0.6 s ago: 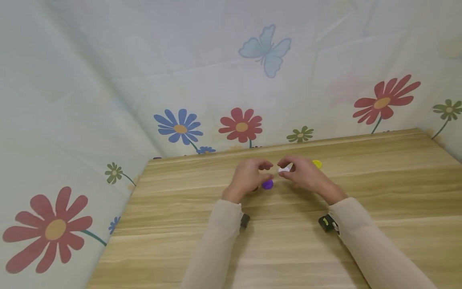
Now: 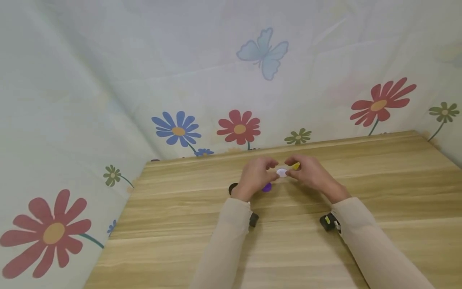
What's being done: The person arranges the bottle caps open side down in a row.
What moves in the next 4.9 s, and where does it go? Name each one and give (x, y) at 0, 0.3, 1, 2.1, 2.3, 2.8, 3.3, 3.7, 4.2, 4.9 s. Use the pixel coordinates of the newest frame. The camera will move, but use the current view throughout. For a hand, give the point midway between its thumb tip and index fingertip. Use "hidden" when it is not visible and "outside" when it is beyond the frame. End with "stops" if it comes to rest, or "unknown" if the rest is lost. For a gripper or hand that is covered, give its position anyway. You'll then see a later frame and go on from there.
white bottle cap: (282, 173) (282, 172) (282, 175) (282, 171) (281, 168) (279, 165) stops

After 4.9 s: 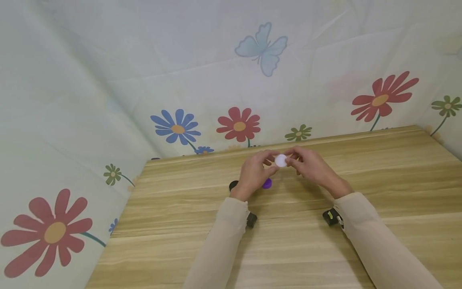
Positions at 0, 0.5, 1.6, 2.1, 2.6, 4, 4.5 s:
white bottle cap: (281, 161) (281, 161) (282, 165) (281, 168) (282, 172) (282, 178) (282, 179)
left hand: (273, 160) (273, 161) (275, 166) (275, 170) (275, 174) (276, 179) (274, 178)
right hand: (279, 157) (278, 161) (278, 166) (279, 170) (279, 173) (279, 178) (279, 179)

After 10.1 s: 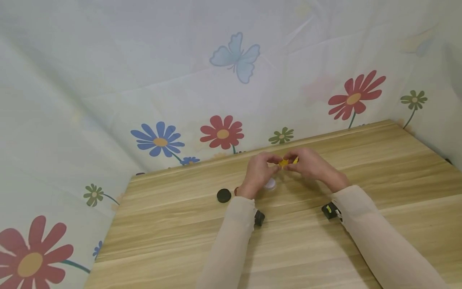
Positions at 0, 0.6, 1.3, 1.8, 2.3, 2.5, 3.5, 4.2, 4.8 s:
orange bottle cap: (284, 163) (282, 161) (282, 160) (282, 161) (282, 161) (282, 163) (284, 172) (284, 178) (284, 179)
left hand: (275, 162) (275, 162) (274, 159) (275, 160) (275, 163) (276, 164) (276, 173) (277, 178) (277, 179)
right hand: (278, 163) (279, 160) (280, 159) (279, 158) (278, 162) (279, 164) (281, 174) (281, 179) (281, 180)

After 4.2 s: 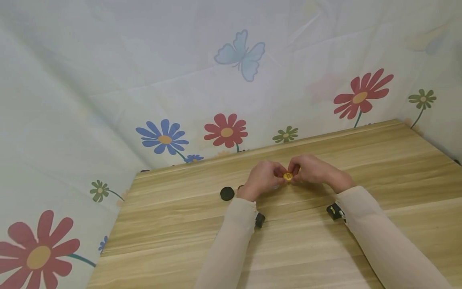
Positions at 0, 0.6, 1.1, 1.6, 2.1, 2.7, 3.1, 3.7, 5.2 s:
left hand: (280, 177) (280, 178) (280, 178) (280, 178) (283, 175) (291, 163) (291, 164) (294, 169) (291, 161)
right hand: (284, 178) (284, 179) (284, 179) (284, 180) (286, 170) (297, 164) (297, 164) (298, 167) (294, 161)

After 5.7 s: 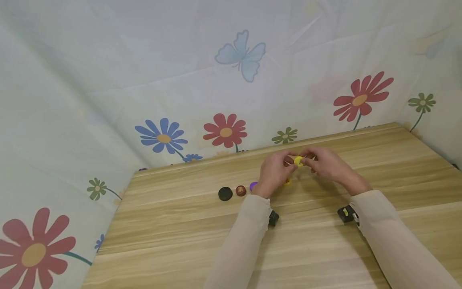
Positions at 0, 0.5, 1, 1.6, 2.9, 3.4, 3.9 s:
yellow bottle cap: (298, 161) (299, 162) (299, 163) (300, 168) (301, 177) stops
left hand: (291, 160) (292, 162) (293, 164) (292, 168) (292, 177) stops
right hand: (294, 160) (295, 160) (295, 165) (297, 170) (295, 178) stops

